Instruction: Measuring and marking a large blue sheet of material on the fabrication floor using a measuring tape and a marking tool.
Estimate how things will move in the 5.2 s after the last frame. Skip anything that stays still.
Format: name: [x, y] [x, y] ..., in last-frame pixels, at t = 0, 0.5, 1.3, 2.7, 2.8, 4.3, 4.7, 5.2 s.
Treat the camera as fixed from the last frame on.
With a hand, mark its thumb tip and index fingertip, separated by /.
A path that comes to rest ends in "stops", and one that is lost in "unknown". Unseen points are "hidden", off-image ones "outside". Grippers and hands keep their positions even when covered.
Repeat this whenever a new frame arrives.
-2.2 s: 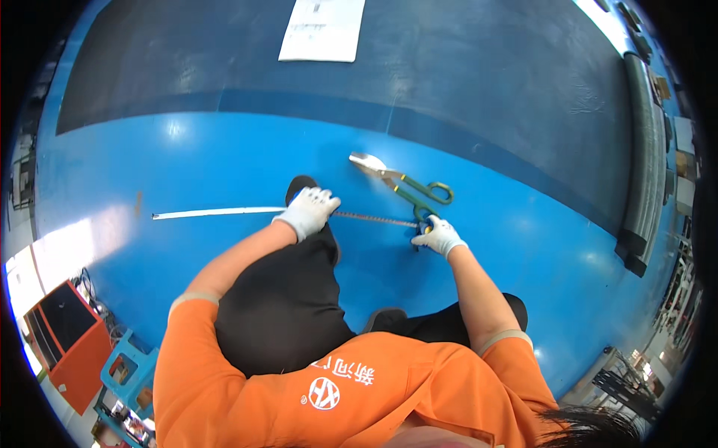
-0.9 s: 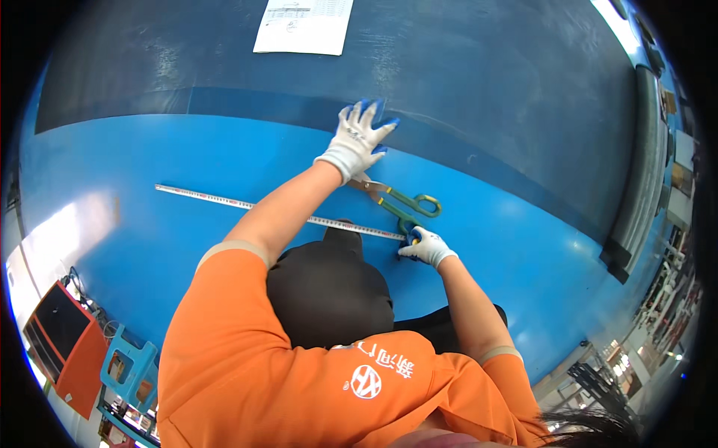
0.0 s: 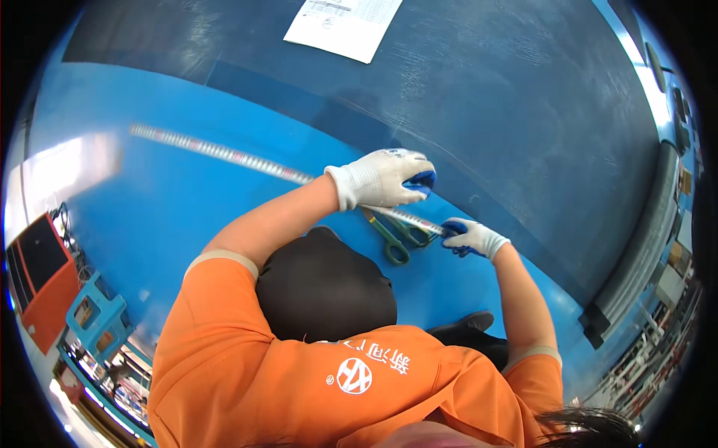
tape measure with blue case: [453, 233] [540, 230] [546, 265] [559, 256] [562, 254] [482, 199] stops
green-handled shears: [389, 233] [389, 233] [389, 233] [406, 224] [410, 222] [449, 225] [444, 221] [474, 227]
left hand: [418, 191]/[421, 173] [375, 221]/[367, 205] [333, 133]/[325, 126] [406, 218]/[374, 223] [414, 222]/[382, 226] [461, 224]/[422, 218] [450, 228]/[418, 223] [341, 155]/[313, 134]
right hand: [445, 245]/[443, 232] [538, 246]/[533, 231] [544, 273]/[542, 260] [558, 262]/[563, 247] [561, 262]/[566, 247] [578, 227]/[589, 207] [554, 160]/[561, 128] [557, 162]/[557, 133]

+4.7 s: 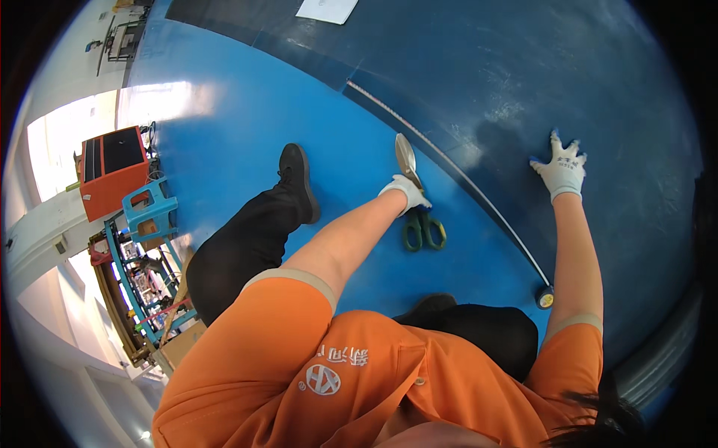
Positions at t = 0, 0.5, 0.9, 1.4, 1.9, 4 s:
clipped stack of papers: [328, 9] [328, 9] [328, 9] outside outside [383, 13]
left hand: [424, 207]/[401, 196] [311, 116]/[306, 103] [335, 70]/[320, 57] [354, 43]/[346, 22] [351, 33]/[345, 14] [346, 34]/[353, 30]
right hand: [538, 164]/[554, 133] [550, 172]/[560, 144] [517, 105]/[535, 86] [471, 69]/[495, 56] unknown

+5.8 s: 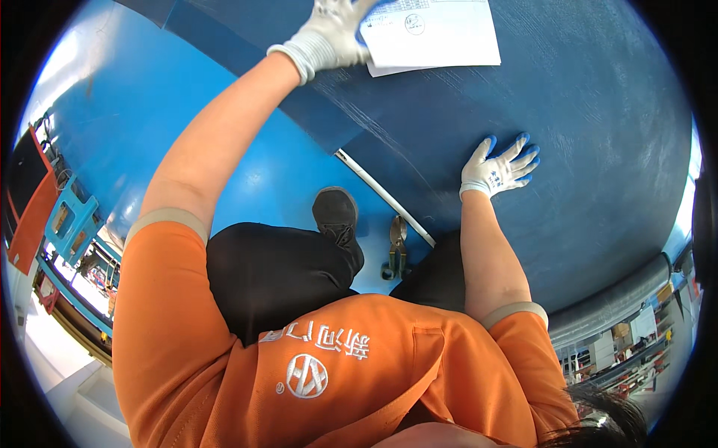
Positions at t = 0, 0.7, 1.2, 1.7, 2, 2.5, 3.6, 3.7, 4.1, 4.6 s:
tape measure with blue case: [402, 213] [402, 213] [402, 213] [402, 213] [402, 213] [402, 213] [402, 213] [406, 227] [422, 242] [466, 306]
clipped stack of papers: [429, 25] outside stops
left hand: [394, 22]/outside [369, 65]/[355, 8] [322, 57]/[310, 19] [321, 65]/[313, 30] [379, 43]/outside [376, 22]/outside [341, 184]/[360, 164] [339, 192]/[357, 178] [355, 163]/[361, 160] [327, 192]/[333, 182]

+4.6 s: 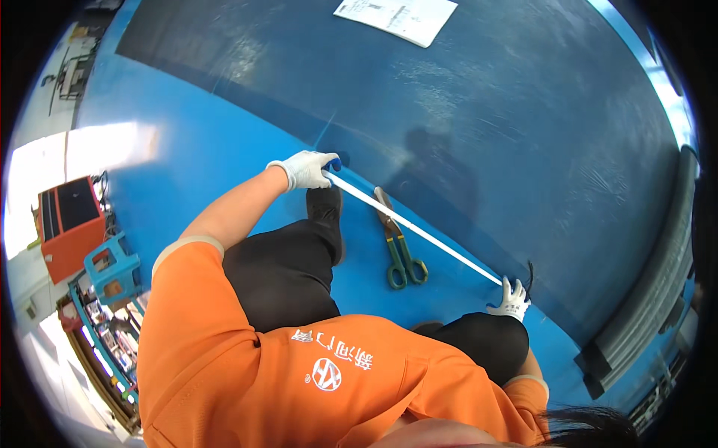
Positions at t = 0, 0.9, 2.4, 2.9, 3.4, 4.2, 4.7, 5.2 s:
tape measure with blue case: [507, 289] [391, 173] [256, 237] [257, 178] [255, 211] [246, 199] [254, 201] [253, 201]
clipped stack of papers: [397, 15] [397, 15] [397, 15] [397, 15] [397, 15] [422, 19] [453, 32] [446, 34]
left hand: [321, 180]/[326, 175] [359, 191]/[362, 162] [271, 243]/[276, 241] [264, 182]/[270, 182] [263, 210]/[269, 211] [254, 198]/[257, 202] [260, 199]/[263, 204] [260, 188]/[265, 191]
right hand: [493, 306]/[509, 277] [384, 135]/[372, 144] [402, 17]/[400, 22] [327, 58]/[327, 62] [348, 31]/[347, 35] [439, 64]/[443, 43] [466, 79]/[477, 59] [456, 84]/[469, 63]

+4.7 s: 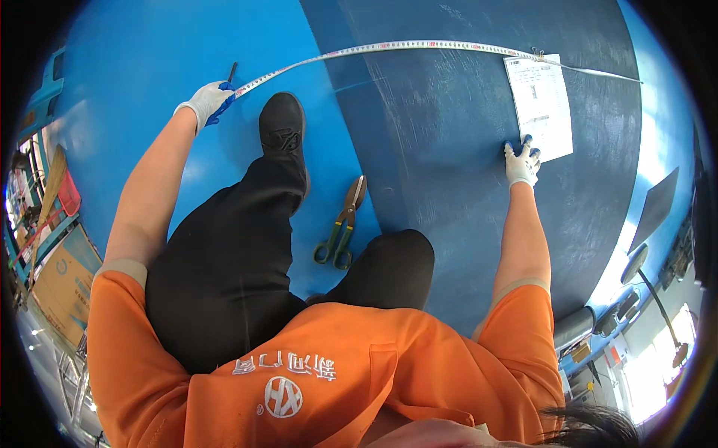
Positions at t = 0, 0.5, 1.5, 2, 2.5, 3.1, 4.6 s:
tape measure with blue case: [226, 94] [230, 111] [218, 127] [217, 104] [228, 98] stops
left hand: [232, 91]/[232, 97] [247, 93]/[249, 98] [235, 113]/[236, 121] [223, 99]/[223, 108] [231, 100]/[231, 100] [231, 103]/[226, 95] [231, 103]/[226, 93]
right hand: [507, 143]/[529, 138] [497, 140]/[522, 136] [479, 37]/[471, 38] [454, 71]/[453, 68] [416, 102]/[421, 89] [387, 69]/[378, 41] [390, 80]/[389, 47]

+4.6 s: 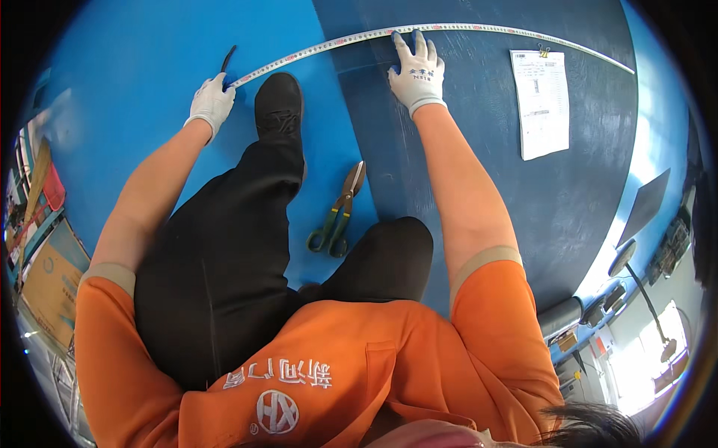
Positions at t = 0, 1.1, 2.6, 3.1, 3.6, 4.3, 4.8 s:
tape measure with blue case: [224, 86] [255, 69] [264, 64] stops
left hand: [228, 86]/[221, 77] [256, 69]/[255, 66] [262, 69]/[261, 64] stops
right hand: [395, 70]/[397, 37] [400, 64]/[413, 38] [355, 91]/[361, 60] [345, 98]/[357, 69] [344, 97]/[357, 67] unknown

